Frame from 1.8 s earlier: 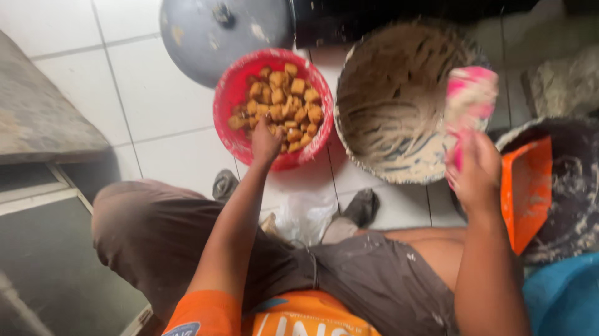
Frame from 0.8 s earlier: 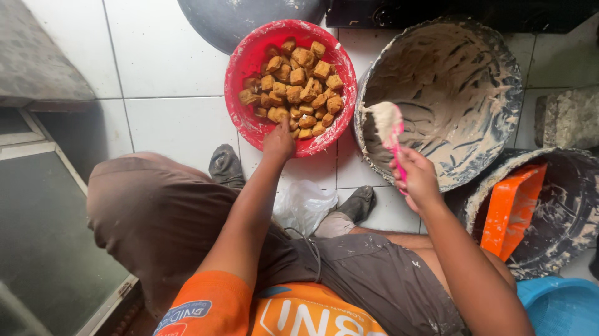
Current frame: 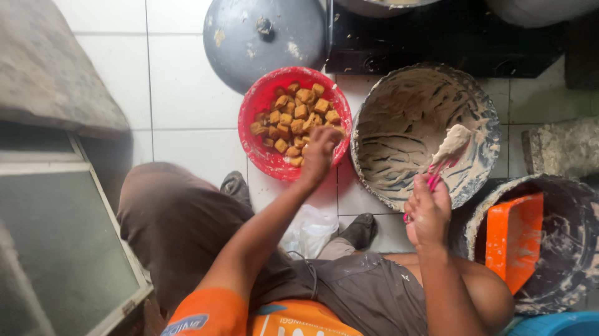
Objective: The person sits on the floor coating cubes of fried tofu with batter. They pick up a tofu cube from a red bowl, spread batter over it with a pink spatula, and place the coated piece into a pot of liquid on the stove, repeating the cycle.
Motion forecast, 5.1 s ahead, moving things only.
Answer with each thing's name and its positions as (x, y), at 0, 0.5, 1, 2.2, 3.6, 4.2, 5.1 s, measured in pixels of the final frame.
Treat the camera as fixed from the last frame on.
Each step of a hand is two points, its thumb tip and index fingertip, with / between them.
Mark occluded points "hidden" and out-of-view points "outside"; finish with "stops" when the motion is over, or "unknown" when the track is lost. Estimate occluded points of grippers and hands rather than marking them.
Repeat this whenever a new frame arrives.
pink spatula: (442, 162) (438, 182) (444, 180) (415, 185) (403, 172) (372, 184) (451, 174)
fried tofu cube: (335, 133) (402, 193) (408, 204) (373, 163) hidden hidden hidden
fried tofu cube: hidden hidden hidden hidden hidden (282, 151) (402, 186)
left hand: (331, 147)/(337, 136) (399, 206)/(397, 187) (394, 198)/(404, 197) (379, 171)/(381, 153) (289, 153)/(277, 140) (293, 165)/(291, 153) (388, 179)/(397, 178)
right hand: (420, 178)/(422, 181) (407, 203)/(408, 196) (424, 203)/(417, 199) (420, 204)/(430, 198) (412, 189)/(412, 183) (379, 185)/(377, 179) (424, 196)/(424, 192)

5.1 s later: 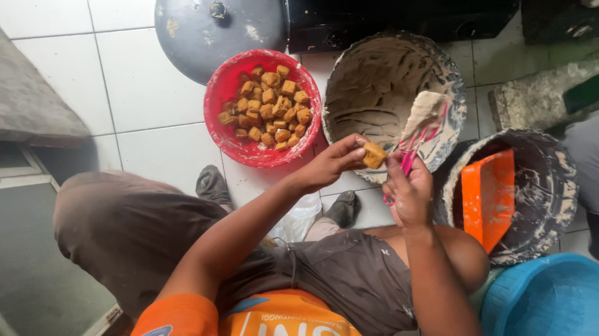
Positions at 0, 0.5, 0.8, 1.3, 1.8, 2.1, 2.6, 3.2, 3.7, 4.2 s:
pink spatula: (417, 136) (420, 141) (425, 142) (420, 138) (381, 139) (393, 137) (395, 135) (406, 125) (408, 115) (397, 149)
fried tofu cube: (373, 155) (380, 160) (377, 157) (372, 163) (363, 136) (366, 130) (342, 110) (303, 124) hidden hidden
left hand: (359, 150)/(368, 148) (372, 159)/(368, 151) (368, 153)/(371, 152) (370, 155)/(374, 156) (363, 143)/(363, 129) (360, 138)/(365, 100) (348, 125)/(348, 99) (316, 116)/(313, 109) (304, 38)/(290, 11) (260, 149)/(258, 133)
right hand: (394, 161)/(395, 158) (386, 166)/(389, 159) (393, 165)/(393, 160) (391, 163)/(390, 160) (387, 161)/(371, 160) (397, 155)/(392, 151) (400, 156)/(406, 149) (407, 151)/(393, 147) (403, 143)/(389, 142) (401, 164)/(404, 158)

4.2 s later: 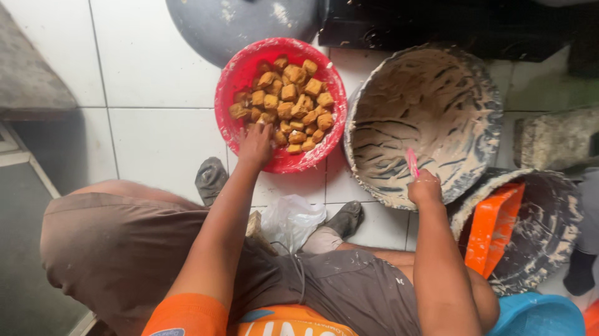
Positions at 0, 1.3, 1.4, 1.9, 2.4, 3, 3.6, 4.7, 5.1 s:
pink spatula: (413, 164) (409, 110) (402, 104) (371, 108) (510, 138) (462, 178) (420, 171) (422, 168) (507, 169)
fried tofu cube: hidden (266, 134) (265, 134) (269, 140) (403, 159) (420, 200) (410, 163) (383, 157) (348, 51)
left hand: (269, 143)/(269, 125) (266, 143)/(264, 133) (265, 145)/(264, 136) (276, 145)/(272, 134) (405, 159)/(400, 141) (403, 200)/(407, 199) (396, 186)/(393, 131) (376, 170)/(373, 123) (346, 54)/(332, 61)
right hand: (414, 181)/(418, 174) (404, 117)/(401, 115) (395, 119)/(393, 116) (366, 123)/(363, 113) (469, 174)/(465, 172) (427, 206)/(423, 199) (426, 197)/(422, 184) (426, 194)/(403, 189) (495, 193)/(473, 191)

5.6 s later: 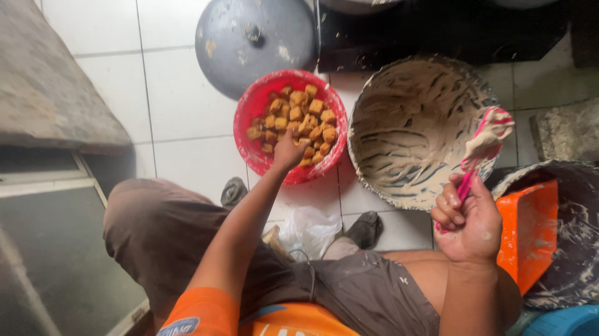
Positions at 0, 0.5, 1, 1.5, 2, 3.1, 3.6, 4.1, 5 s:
pink spatula: (479, 152) (467, 151) (453, 149) (453, 166) (466, 165) (419, 166) (398, 172) (464, 143) (397, 171)
fried tofu cube: hidden hidden (315, 121) (398, 190) (407, 198) (387, 154) (364, 152) (338, 90) hidden
left hand: (308, 139)/(294, 125) (290, 146)/(293, 129) (319, 131)/(321, 121) (407, 203)/(402, 172) (398, 195)/(406, 183) (392, 168)/(393, 143) (366, 163)/(368, 140) (337, 93)/(344, 92) (278, 163)/(276, 151)
right hand: (481, 179)/(457, 180) (469, 173)/(446, 174) (434, 172)/(427, 172) (404, 198)/(416, 184) (423, 192)/(426, 185) (420, 186)/(429, 183) (407, 191)/(406, 185) (460, 173)/(437, 172) (406, 184)/(407, 178)

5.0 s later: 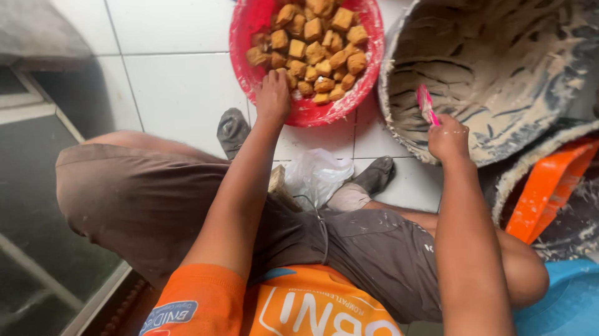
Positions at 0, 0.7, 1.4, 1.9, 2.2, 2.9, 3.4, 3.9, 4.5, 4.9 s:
pink spatula: (428, 107) (423, 84) (498, 102) (519, 124) (532, 120) (493, 116) (503, 112) (483, 108) (513, 104) (551, 79)
fried tofu cube: (280, 76) (277, 78) (408, 97) (453, 143) (455, 145) (477, 118) (435, 82) (439, 90) hidden hidden
left hand: (286, 87)/(283, 70) (287, 90)/(288, 83) (395, 88)/(403, 81) (453, 143)/(457, 131) (449, 137)/(458, 132) (460, 150)/(481, 71) (429, 98)/(442, 61) (426, 112)/(429, 83) outside (306, 84)/(300, 70)
right hand: (435, 124)/(437, 117) (429, 102)/(420, 98) (450, 131)/(452, 132) (461, 150)/(463, 141) (477, 153)/(465, 139) (496, 145)/(490, 135) (498, 141)/(508, 135) (482, 138)/(454, 135) (505, 138)/(473, 130) (515, 111)/(512, 100)

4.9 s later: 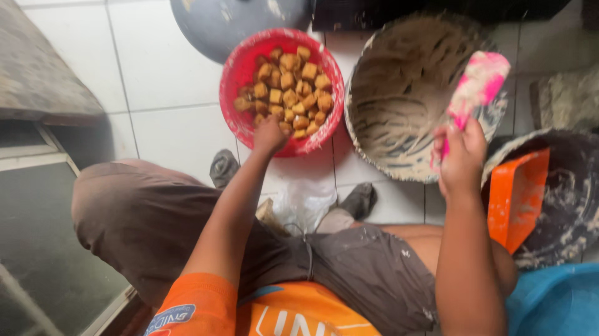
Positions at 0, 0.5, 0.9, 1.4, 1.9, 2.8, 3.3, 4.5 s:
pink spatula: (471, 101) (403, 144) (364, 121) (432, 117) (450, 132) (426, 138) (433, 138) (411, 128)
fried tofu cube: hidden hidden hidden (283, 118) (403, 145) (392, 117) (387, 108) (371, 120)
left hand: (287, 128)/(281, 118) (280, 139)/(277, 128) (289, 139)/(282, 126) (294, 125)/(294, 118) (397, 155)/(399, 133) (378, 121)/(383, 120) (368, 112)/(379, 101) (368, 133)/(376, 104)
right hand: (452, 128)/(448, 120) (404, 159)/(414, 156) (369, 135)/(363, 131) (422, 147)/(420, 144) (402, 155)/(403, 150) (431, 158)/(398, 164) (433, 159)/(423, 158) (422, 154)/(413, 153)

